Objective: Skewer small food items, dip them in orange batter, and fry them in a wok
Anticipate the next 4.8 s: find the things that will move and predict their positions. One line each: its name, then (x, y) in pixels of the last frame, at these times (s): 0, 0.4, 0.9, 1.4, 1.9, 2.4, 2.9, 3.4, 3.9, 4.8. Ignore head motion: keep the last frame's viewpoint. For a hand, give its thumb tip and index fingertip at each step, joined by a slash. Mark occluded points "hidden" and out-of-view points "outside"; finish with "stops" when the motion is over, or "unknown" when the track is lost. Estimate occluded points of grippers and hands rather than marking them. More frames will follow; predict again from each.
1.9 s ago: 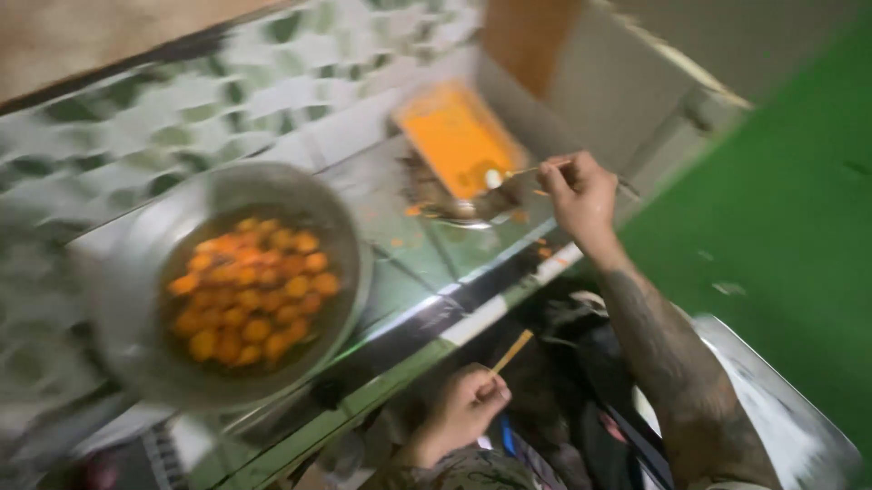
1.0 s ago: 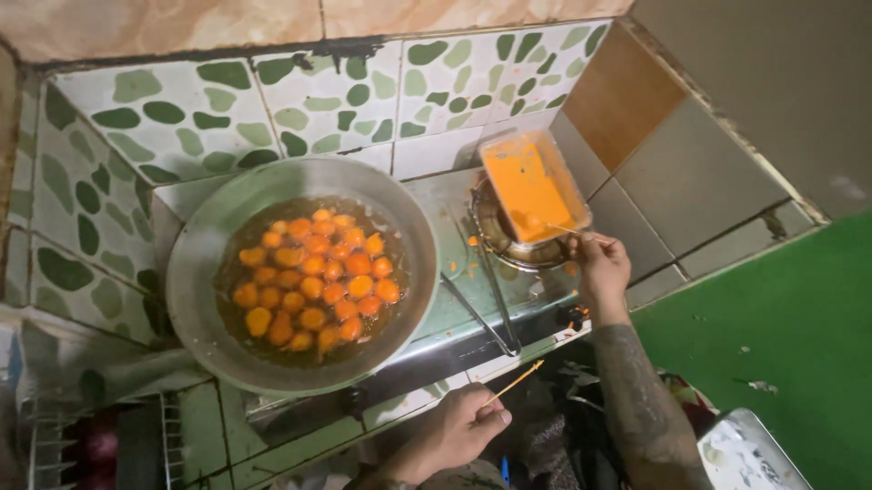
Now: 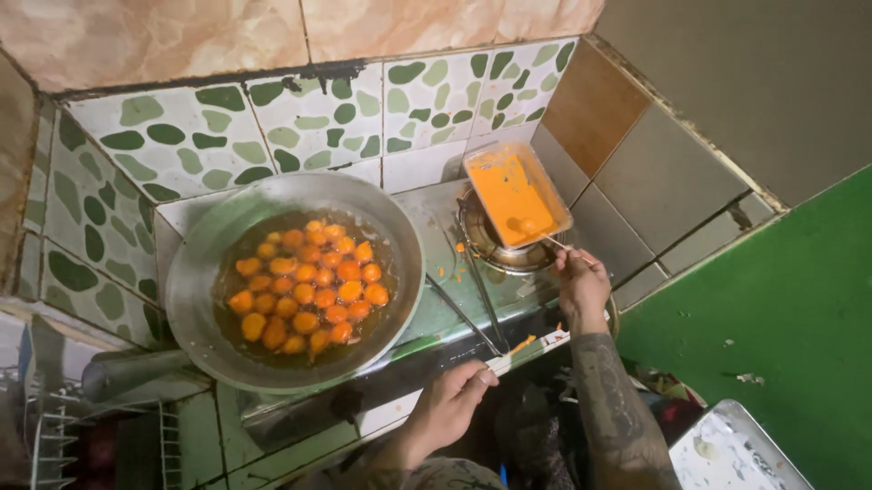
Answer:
batter-tipped wooden skewer: (549, 240) (562, 233) (562, 226) (562, 221) (437, 244) (429, 246) (650, 389) outside outside (526, 201)
batter-tipped wooden skewer: (512, 353) (490, 251) (482, 233) (450, 188) (404, 228) (382, 256) (528, 339) (633, 421) (639, 433) (504, 395)
small peeled quail egg: (527, 226) (533, 219) (534, 207) (533, 198) (402, 240) (389, 259) hidden hidden hidden hidden
small peeled quail egg: hidden hidden hidden hidden hidden hidden hidden outside outside (573, 311)
left hand: (486, 371)/(496, 384) (481, 275)/(490, 281) (472, 258)/(482, 263) (435, 219)/(442, 226) (398, 242)/(387, 259) (369, 279)/(362, 283) (498, 354)/(474, 379) (630, 447)/(618, 440) (631, 450)/(633, 441) (498, 411)/(491, 419)
right hand: (573, 251)/(584, 253) (576, 239)/(583, 236) (572, 235)/(578, 233) (575, 234)/(583, 231) (454, 248)/(455, 244) (451, 253)/(452, 247) (686, 405)/(706, 407) outside outside (529, 194)/(529, 191)

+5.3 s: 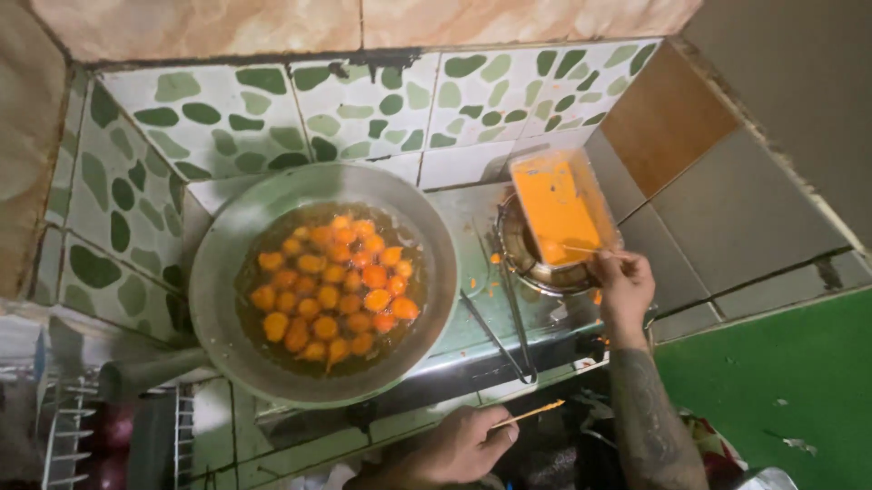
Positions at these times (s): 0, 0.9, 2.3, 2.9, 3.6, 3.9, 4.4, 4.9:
batter-tipped wooden skewer: (585, 250) (597, 258) (611, 243) (612, 232) (416, 211) (418, 217) (596, 306) (695, 464)
batter-tipped wooden skewer: (526, 415) (525, 419) (539, 421) (530, 378) (383, 228) (383, 238) (431, 265) outside
small peeled quail egg: (553, 250) (571, 237) (580, 218) (590, 205) (391, 221) (394, 232) hidden hidden
left hand: (514, 430)/(503, 437) (510, 434)/(498, 444) (514, 434)/(516, 447) (498, 397)/(488, 419) (384, 253)/(380, 269) (382, 260)/(378, 269) (411, 289)/(412, 277) outside
right hand: (602, 252)/(609, 257) (619, 273)/(625, 280) (633, 251)/(637, 272) (637, 247)/(627, 254) (430, 195)/(444, 205) (440, 201)/(445, 208) (630, 336)/(635, 339) outside

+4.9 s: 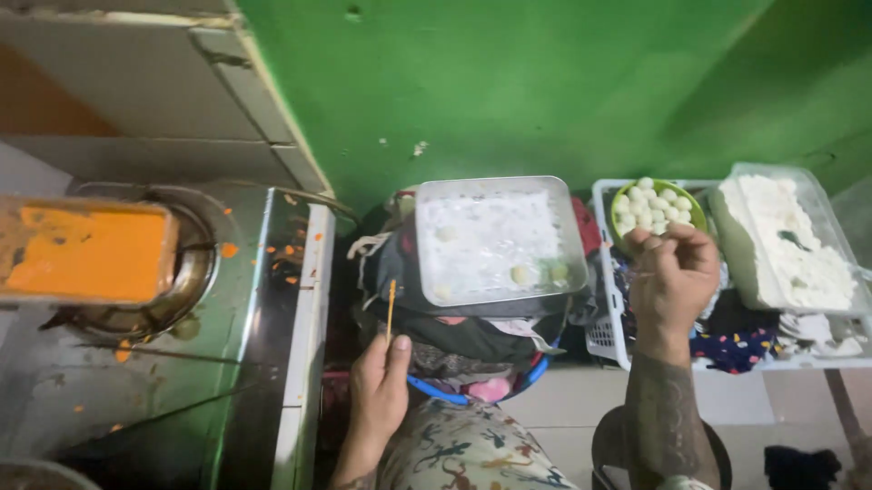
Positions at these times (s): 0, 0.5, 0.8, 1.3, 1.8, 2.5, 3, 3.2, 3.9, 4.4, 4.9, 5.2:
batter-tipped wooden skewer: (355, 270) (514, 256) (602, 248) (599, 255) (596, 255) (590, 251) (591, 252) (589, 258) (529, 193) (125, 252) (140, 263) (151, 249)
batter-tipped wooden skewer: (390, 312) (428, 321) (425, 323) (397, 285) (403, 275) (404, 273) (409, 271) (411, 270) (393, 299) (328, 385) (319, 377) (326, 368)
small peeled quail egg: (559, 271) (559, 271) (559, 271) (564, 267) (551, 251) (560, 260) (562, 262) (562, 263) (477, 220) (133, 275) (130, 272) (128, 269)
left hand: (400, 343)/(400, 363) (443, 348)/(448, 368) (441, 350)/(446, 369) (431, 304)/(416, 327) (430, 299)/(418, 320) (430, 299)/(420, 319) (432, 298)/(423, 318) (433, 298)/(423, 318) (418, 323)/(410, 347) (348, 409)/(340, 443) (340, 400)/(334, 431) (344, 390)/(339, 421)
right hand: (653, 234)/(667, 232) (642, 233)/(650, 225) (615, 246)/(619, 239) (615, 251)/(621, 245) (623, 246)/(632, 241) (608, 243)/(614, 237) (603, 246)/(608, 240) (597, 254)/(598, 245) (551, 176)/(567, 170) (117, 234)/(117, 237) (147, 260)/(150, 257) (160, 242)/(163, 238)

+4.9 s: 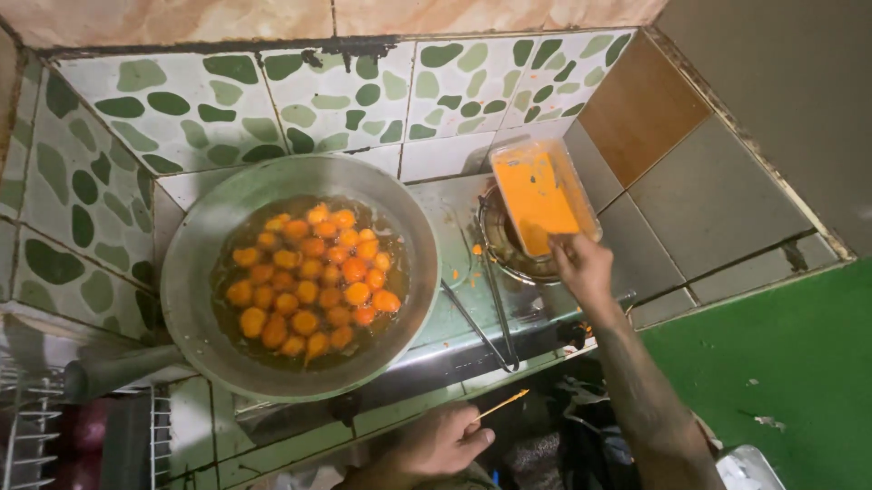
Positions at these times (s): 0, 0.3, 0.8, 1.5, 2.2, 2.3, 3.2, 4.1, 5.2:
batter-tipped wooden skewer: (548, 235) (565, 240) (582, 235) (581, 250) (592, 228) (594, 230) (591, 217) (481, 262) outside
batter-tipped wooden skewer: (501, 404) (516, 409) (511, 410) (518, 408) (497, 370) (488, 367) (313, 304) (399, 274) (672, 479)
small peeled quail egg: (543, 234) (541, 231) (551, 219) (550, 233) (562, 210) (560, 207) (557, 195) (401, 284) hidden
left hand: (489, 433)/(461, 439) (503, 436)/(474, 442) (501, 436)/(471, 440) (506, 436)/(480, 441) (474, 392)/(456, 422) (466, 390)/(448, 419) (300, 341)/(296, 372) (388, 294)/(372, 300) outside
right hand: (552, 239)/(554, 240) (574, 244)/(578, 245) (607, 250)/(613, 256) (600, 265)/(610, 268) (617, 248)/(628, 252) (616, 244)/(628, 248) (616, 235)/(619, 237) (513, 269)/(523, 268) outside

